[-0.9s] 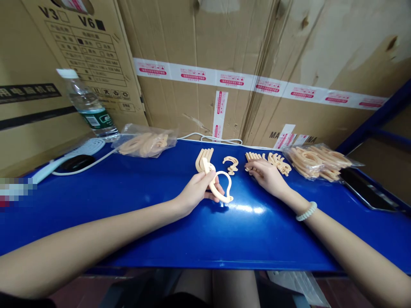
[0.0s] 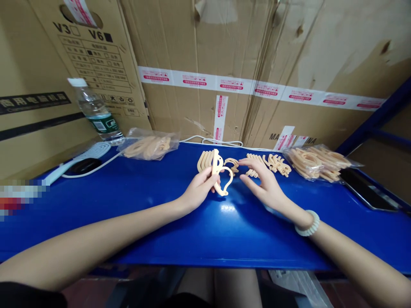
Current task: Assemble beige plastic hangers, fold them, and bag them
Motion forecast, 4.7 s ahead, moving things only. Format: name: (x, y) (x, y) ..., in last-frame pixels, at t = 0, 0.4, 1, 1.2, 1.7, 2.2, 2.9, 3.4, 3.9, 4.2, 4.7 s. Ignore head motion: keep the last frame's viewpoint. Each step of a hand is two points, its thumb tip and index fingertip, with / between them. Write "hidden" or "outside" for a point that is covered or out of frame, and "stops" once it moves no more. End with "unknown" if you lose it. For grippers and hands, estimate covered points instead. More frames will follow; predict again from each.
beige plastic hanger arm: (215, 173) (225, 174) (224, 177) (223, 176) (222, 184) (224, 187) (222, 187) (216, 187) (228, 192) (227, 191) (235, 189)
beige plastic hanger hook: (230, 175) (235, 183) (235, 184) (230, 191) (218, 200) (217, 205) (218, 209) (221, 195) (229, 191) (229, 189) (233, 183)
small beige plastic clip: (220, 163) (228, 168) (231, 181) (246, 182) (249, 198) (251, 207) (241, 194) (266, 164) (283, 163) (279, 166) (280, 165)
left hand: (222, 174)/(222, 177) (224, 178)/(223, 185) (223, 178)/(229, 175) (222, 177)/(227, 174) (223, 186)/(228, 181) (223, 187)/(221, 186) (222, 184)/(218, 191) (221, 175)/(220, 179) (220, 177)/(219, 178) (219, 176)/(218, 177) (223, 176)/(218, 174)
right hand: (242, 175)/(237, 165) (236, 186)/(230, 180) (244, 179)/(237, 171) (244, 175)/(244, 170) (235, 185)/(236, 194) (232, 188)/(229, 196) (234, 194)/(239, 204) (265, 157)/(266, 161) (287, 161)/(278, 161) (289, 167)/(278, 166) (248, 187)/(235, 180)

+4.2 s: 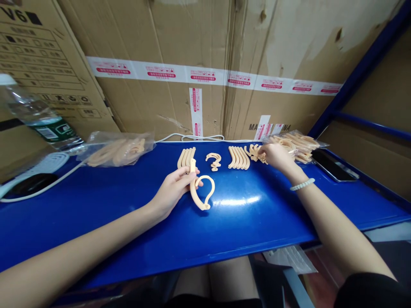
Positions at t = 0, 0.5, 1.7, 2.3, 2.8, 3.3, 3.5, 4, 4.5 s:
beige plastic hanger arm: (193, 186) (201, 183) (158, 183) (141, 160) (166, 163) (164, 153) stops
beige plastic hanger hook: (211, 183) (214, 176) (216, 195) (233, 166) (234, 159) (216, 153) (216, 154) (215, 147) (215, 147)
left hand: (199, 171)/(199, 172) (203, 171)/(199, 169) (209, 192)/(207, 195) (194, 174)/(196, 178) (175, 170)/(184, 170) (201, 188)/(202, 162) (204, 189)/(201, 165) (206, 173)/(203, 154) (205, 173)/(202, 155)
right hand: (269, 154)/(259, 154) (229, 179)/(215, 173) (210, 201)/(215, 193) (222, 172)/(224, 171) (227, 165)/(226, 164) (214, 166)/(209, 163) (214, 166)/(208, 162) (221, 151)/(217, 143) (225, 161)/(225, 151)

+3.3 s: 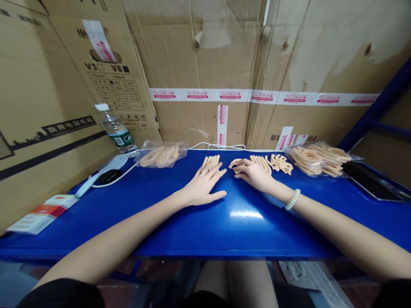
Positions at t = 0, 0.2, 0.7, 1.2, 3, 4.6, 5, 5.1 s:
left hand: (225, 193)/(225, 170) (227, 194)/(224, 172) (229, 180)/(225, 163) (228, 180)/(224, 163) (219, 172)/(224, 164) (219, 174)/(225, 165) (217, 172)/(222, 164) (212, 171)/(218, 162)
right hand: (236, 174)/(231, 171) (235, 174)/(229, 170) (242, 161)/(239, 153) (246, 170)/(245, 161) unknown

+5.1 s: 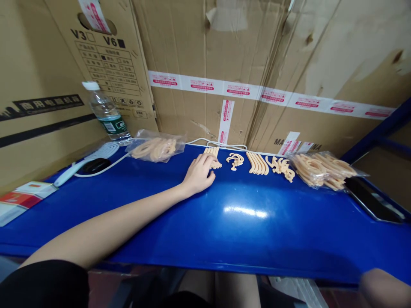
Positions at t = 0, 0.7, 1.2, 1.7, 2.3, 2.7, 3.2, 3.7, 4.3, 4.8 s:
beige plastic hanger arm: (205, 153) (205, 153) (205, 153) (205, 153) (205, 153) (204, 155) (200, 157) (201, 162) (222, 165) (210, 179)
beige plastic hanger hook: (237, 157) (237, 157) (239, 159) (240, 159) (239, 158) (240, 157) (239, 156) (240, 154) (251, 160) (241, 169)
left hand: (210, 171)/(217, 163) (204, 170)/(208, 161) (204, 169)/(207, 163) (204, 169)/(207, 164) (204, 168)/(208, 165) (206, 169)/(208, 167) (207, 170)/(208, 167) (204, 166)/(207, 168) (223, 174)/(224, 160) (225, 187)/(217, 188)

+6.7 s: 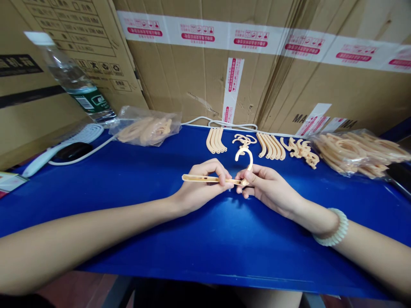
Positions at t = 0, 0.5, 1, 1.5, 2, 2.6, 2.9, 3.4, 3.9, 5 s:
beige plastic hanger arm: (209, 179) (211, 176) (220, 158) (217, 159) (216, 156) (213, 162) (214, 165) (222, 168) (225, 169) (206, 149)
beige plastic hanger arm: (263, 145) (263, 145) (263, 145) (266, 146) (277, 148) (260, 162) (269, 159) (272, 173) (277, 179) (266, 175)
beige plastic hanger hook: (249, 156) (252, 158) (250, 159) (240, 156) (237, 155) (234, 163) (232, 175) (236, 182) (247, 171) (241, 142)
left hand: (233, 183)/(222, 187) (236, 185)/(223, 187) (237, 183)/(229, 166) (238, 181)/(226, 168) (238, 180)/(225, 165) (241, 186)/(225, 173) (240, 191)/(226, 175) (242, 200)/(231, 179) (244, 202)/(230, 180) (229, 166)/(218, 159)
right hand: (242, 173)/(242, 179) (239, 173)/(246, 179) (236, 181)/(240, 181) (266, 155)/(259, 151) (280, 141)/(277, 144) (266, 178)/(268, 153) (255, 189)/(254, 178) (248, 198)/(247, 191) (246, 202)/(248, 194) (281, 181)/(278, 172)

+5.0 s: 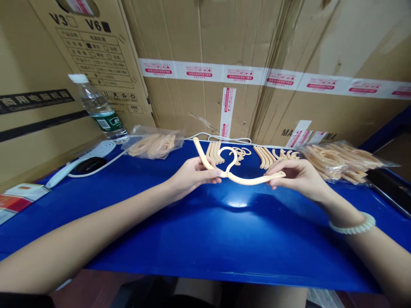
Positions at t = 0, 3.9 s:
beige plastic hanger arm: (205, 160) (223, 175)
beige plastic hanger hook: (233, 154) (239, 161)
left hand: (224, 174)/(215, 168) (203, 233)/(208, 228)
right hand: (267, 185)/(265, 178) (279, 177)/(272, 175)

